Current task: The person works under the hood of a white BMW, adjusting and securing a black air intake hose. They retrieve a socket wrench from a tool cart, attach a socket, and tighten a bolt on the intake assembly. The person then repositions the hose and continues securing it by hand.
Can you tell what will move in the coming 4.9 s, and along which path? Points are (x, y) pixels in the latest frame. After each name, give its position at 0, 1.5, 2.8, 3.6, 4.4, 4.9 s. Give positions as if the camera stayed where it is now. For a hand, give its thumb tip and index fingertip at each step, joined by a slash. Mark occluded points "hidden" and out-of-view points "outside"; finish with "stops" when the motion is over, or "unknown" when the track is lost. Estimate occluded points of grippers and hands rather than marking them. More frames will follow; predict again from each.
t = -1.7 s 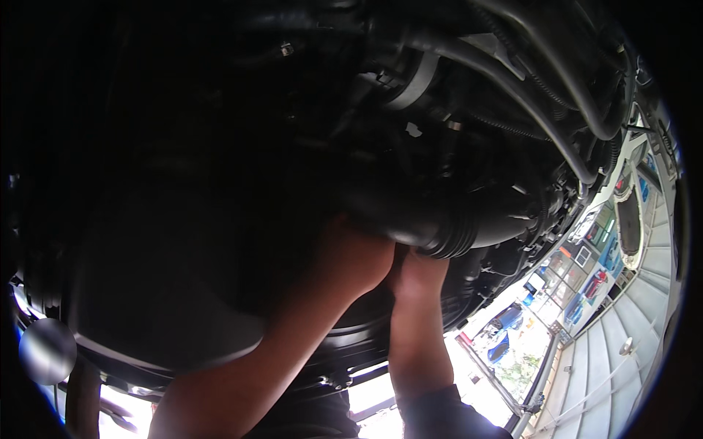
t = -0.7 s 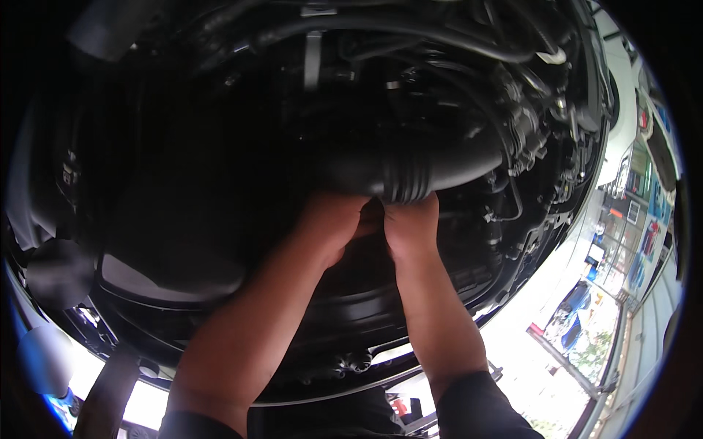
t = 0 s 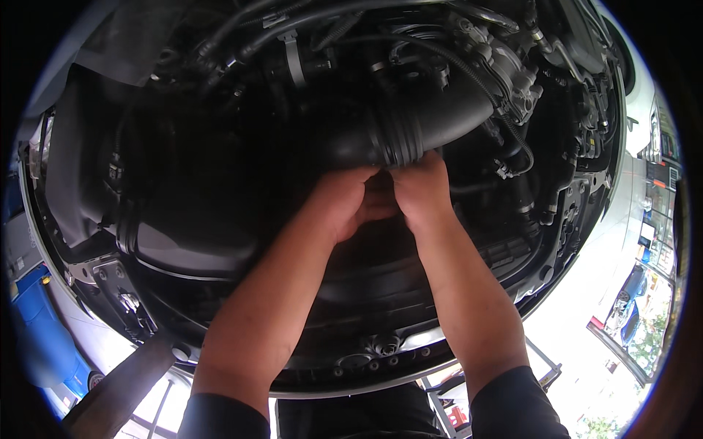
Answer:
black air intake hose: (393, 134) (420, 142) (444, 156) (399, 136) (350, 130) (350, 126)
left hand: (379, 159)/(392, 165) (387, 155)/(402, 174) (392, 175)/(402, 171) (380, 157)/(389, 163) (340, 163)/(345, 154) (346, 159)/(360, 154)
right hand: (385, 153)/(389, 143) (399, 160)/(401, 148) (409, 171)/(413, 152) (389, 161)/(390, 147) (358, 155)/(362, 140) (360, 152)/(363, 137)

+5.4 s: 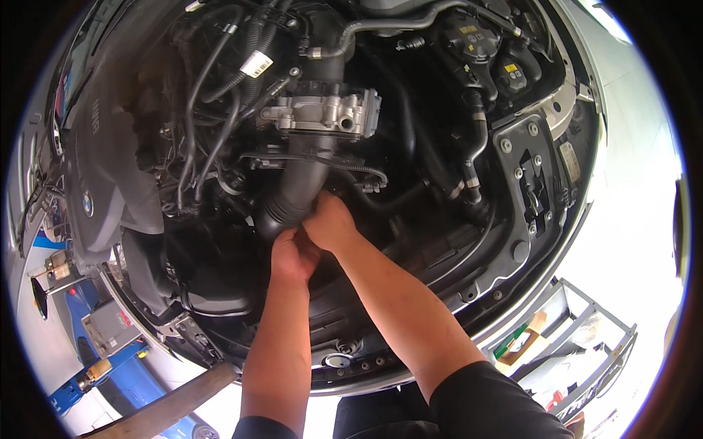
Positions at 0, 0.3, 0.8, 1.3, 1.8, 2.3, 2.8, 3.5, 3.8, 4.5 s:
black air intake hose: (291, 195) (287, 196) (284, 197) (282, 195) (285, 197) (292, 196) (296, 200) (301, 207) (302, 209) (298, 220)
right hand: (306, 215)/(310, 198) (301, 215)/(303, 192) (306, 215)/(309, 196) (305, 215)/(306, 195) (301, 213)/(305, 194) (306, 211)/(309, 191) (306, 210)/(312, 196) (306, 216)/(309, 201) (305, 215)/(313, 204) (312, 223)/(312, 213)

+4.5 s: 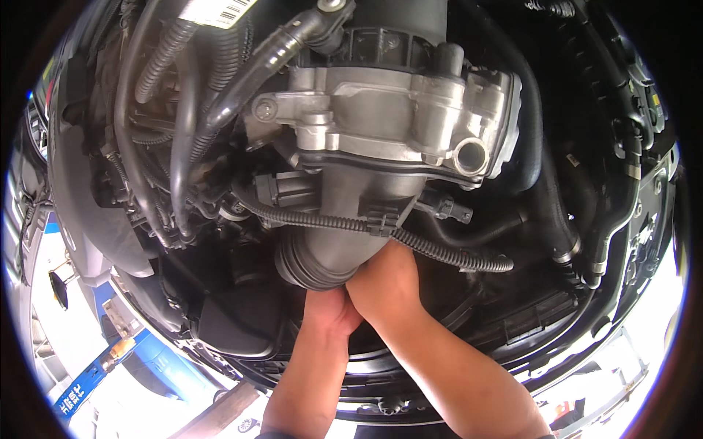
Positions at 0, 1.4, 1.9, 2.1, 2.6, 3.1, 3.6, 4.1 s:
black air intake hose: (335, 247) (330, 235) (334, 223) (344, 215) (346, 212) (368, 206) (399, 214) (423, 223)
left hand: (336, 248)/(363, 235) (334, 252)/(349, 230) (341, 247)/(345, 224) (342, 241)/(351, 220) (353, 232)/(365, 233) (352, 228)/(369, 231) (379, 243)/(395, 243) (397, 245)/(407, 233)
right hand: (354, 251)/(355, 236) (347, 250)/(347, 230) (345, 241)/(351, 220) (351, 235)/(351, 215) (350, 232)/(344, 228) (355, 239)/(357, 230) (371, 232)/(378, 215) (388, 237)/(391, 218)

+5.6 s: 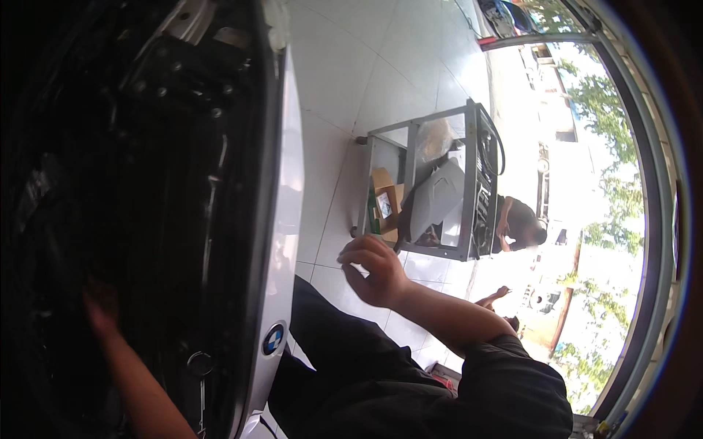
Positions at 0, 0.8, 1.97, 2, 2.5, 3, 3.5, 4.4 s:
black air intake hose: (55, 263) hidden (76, 250) stops
socket wrench: hidden (480, 256) (121, 260) (119, 262) (113, 263) (113, 267) (116, 266) (116, 258)
left hand: (86, 280)/(91, 268) (51, 262)/(58, 246) (102, 259)/(109, 246) (101, 260)/(108, 247) (98, 263)/(107, 250) (100, 263)/(109, 246) (108, 280)/(111, 267) (94, 287)/(105, 265)
right hand: (358, 267)/(355, 259) (482, 263)/(480, 260) (135, 257)/(142, 255) (132, 256)/(140, 255) (116, 257)/(123, 250) (129, 268)/(124, 262) (136, 269)/(134, 265) (124, 257)/(124, 252)

